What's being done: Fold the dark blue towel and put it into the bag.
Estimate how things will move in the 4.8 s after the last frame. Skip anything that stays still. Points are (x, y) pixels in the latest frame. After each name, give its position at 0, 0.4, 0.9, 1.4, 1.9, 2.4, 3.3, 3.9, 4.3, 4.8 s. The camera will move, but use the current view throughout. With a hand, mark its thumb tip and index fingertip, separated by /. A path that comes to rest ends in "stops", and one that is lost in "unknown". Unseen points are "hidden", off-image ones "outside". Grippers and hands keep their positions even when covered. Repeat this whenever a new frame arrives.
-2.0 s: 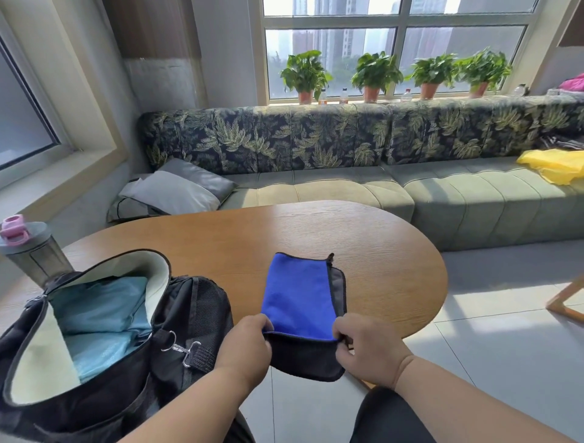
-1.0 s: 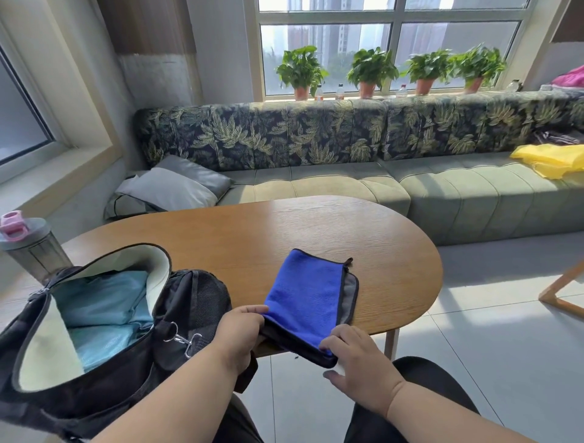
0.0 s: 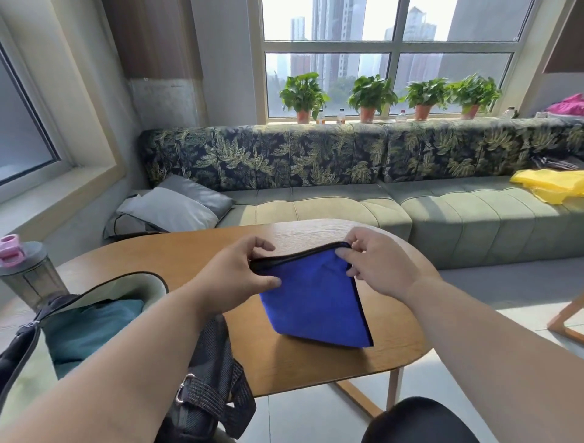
dark blue towel: (315, 294) (286, 237) (290, 333) (300, 335) (304, 334) (300, 340) (298, 291) (296, 354) (301, 352) (298, 361)
left hand: (278, 281)/(274, 258) (248, 225)/(251, 221) (261, 363)/(265, 358) (270, 297)/(255, 280) (269, 318)/(262, 325) (257, 343)/(255, 337) (234, 325)/(233, 299) (284, 334)/(294, 350) (267, 318)/(275, 338) (285, 339)/(259, 335)
right hand: (338, 250)/(347, 255) (327, 225)/(331, 225) (339, 343)/(344, 349) (326, 299)/(334, 301) (331, 316)/(332, 305) (327, 309)/(335, 310) (312, 315)/(298, 283) (313, 375)/(299, 371) (295, 327)/(296, 316) (293, 333)/(296, 335)

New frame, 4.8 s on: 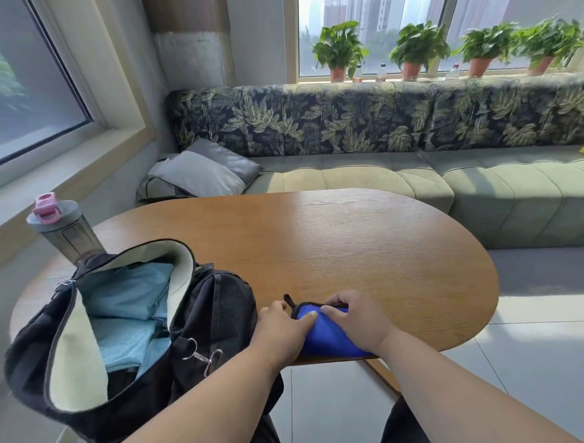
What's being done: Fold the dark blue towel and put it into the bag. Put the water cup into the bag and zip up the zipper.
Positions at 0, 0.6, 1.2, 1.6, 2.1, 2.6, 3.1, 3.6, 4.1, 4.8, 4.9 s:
dark blue towel: (327, 334) (306, 338) (160, 299) (136, 313) (193, 287) (201, 276) (201, 291) (213, 283) (225, 275) stops
black duffel bag: (135, 338) (135, 338) (135, 338) (148, 362) (151, 335) (154, 324) (157, 329) (163, 308) (187, 303) (189, 297) (188, 297)
left hand: (314, 312)/(287, 305) (278, 315)/(281, 276) (105, 290)/(122, 286) (100, 304)/(103, 307) (173, 301)/(179, 303) (182, 300)/(185, 313) (175, 308)/(174, 321) (138, 284)/(116, 302) (84, 225)/(85, 231) (92, 209)/(50, 201) (92, 213)/(48, 202)
right hand: (322, 306)/(324, 308) (298, 328)/(290, 328) (149, 282)/(153, 301) (164, 320)/(189, 318) (186, 261)/(203, 271) (194, 239)/(206, 252) (196, 268)/(205, 266) (226, 221)/(227, 219) (221, 237)/(224, 228) (242, 233)/(238, 240) (240, 236)/(235, 242)

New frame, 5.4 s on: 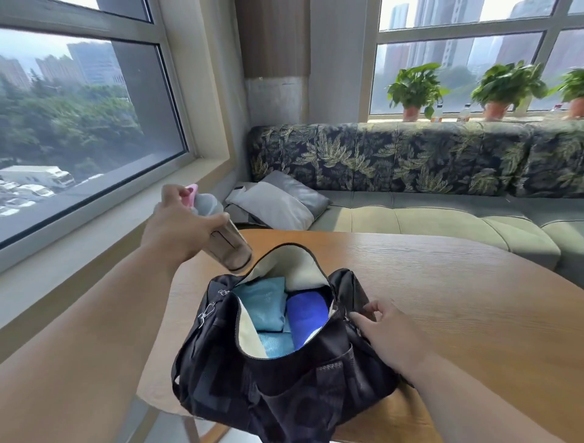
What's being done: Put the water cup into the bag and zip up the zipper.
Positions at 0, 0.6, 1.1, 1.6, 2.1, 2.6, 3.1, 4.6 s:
black duffel bag: (286, 347) (302, 380) (292, 374) (299, 380) (303, 384) (312, 389) (323, 398) (307, 375)
water cup with gray and pink lid: (217, 232) (341, 304) (354, 344) (368, 339) (363, 349) (377, 335) (388, 347) (439, 351)
left hand: (229, 215)/(191, 195) (345, 273)/(289, 245) (355, 309)/(294, 275) (356, 305)/(301, 294) (356, 321)/(328, 326) (401, 330)/(336, 288) (351, 287)/(371, 310) (375, 300)/(387, 306)
right hand: (350, 311)/(361, 316) (356, 391)/(366, 400) (373, 352)/(380, 360) (406, 371)/(401, 355) (425, 358)/(435, 368) (420, 358)/(428, 367) (420, 341)/(409, 343) (431, 302)/(426, 316)

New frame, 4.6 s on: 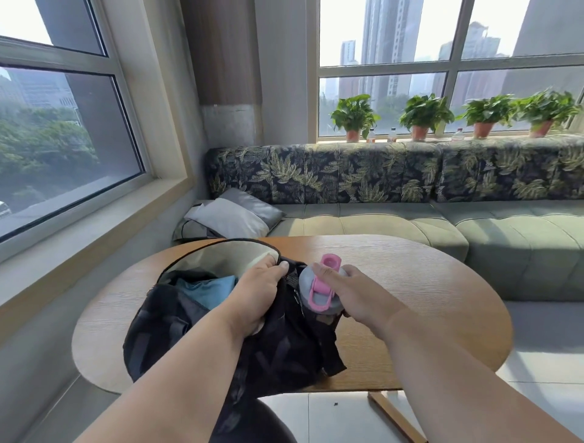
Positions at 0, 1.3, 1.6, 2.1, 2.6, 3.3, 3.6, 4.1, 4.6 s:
black duffel bag: (235, 324) (244, 337) (264, 326) (262, 339) (262, 340) (250, 342) stops
water cup with gray and pink lid: (323, 292) hidden hidden (343, 285) stops
left hand: (286, 268)/(294, 271) (195, 288)/(194, 282) (173, 298)/(169, 282) (204, 303)/(207, 315) (205, 304)/(200, 300) (183, 301)/(191, 313) (169, 293)/(177, 308) (170, 290)/(176, 305) (174, 287)/(182, 304)
right hand: (316, 260)/(324, 277) (318, 288)/(319, 288) (347, 278)/(345, 278) (307, 283)/(291, 271) (215, 310)/(219, 290) (192, 295)/(191, 293) (184, 288)/(190, 294) (192, 292)/(186, 293) (201, 287)/(197, 289)

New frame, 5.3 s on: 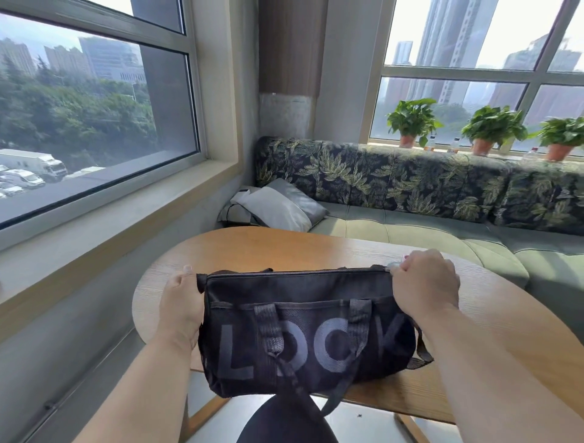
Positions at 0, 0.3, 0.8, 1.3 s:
black duffel bag: (306, 329) (327, 332) (372, 312) (366, 312)
water cup with gray and pink lid: (396, 269) (425, 269) (479, 275) (478, 298)
left hand: (187, 266)/(205, 282) (207, 263)/(223, 280) (278, 233)/(278, 250) (319, 340)/(294, 313)
right hand: (400, 264)/(404, 276) (423, 269)/(422, 281) (473, 277)/(476, 281) (413, 359)/(455, 318)

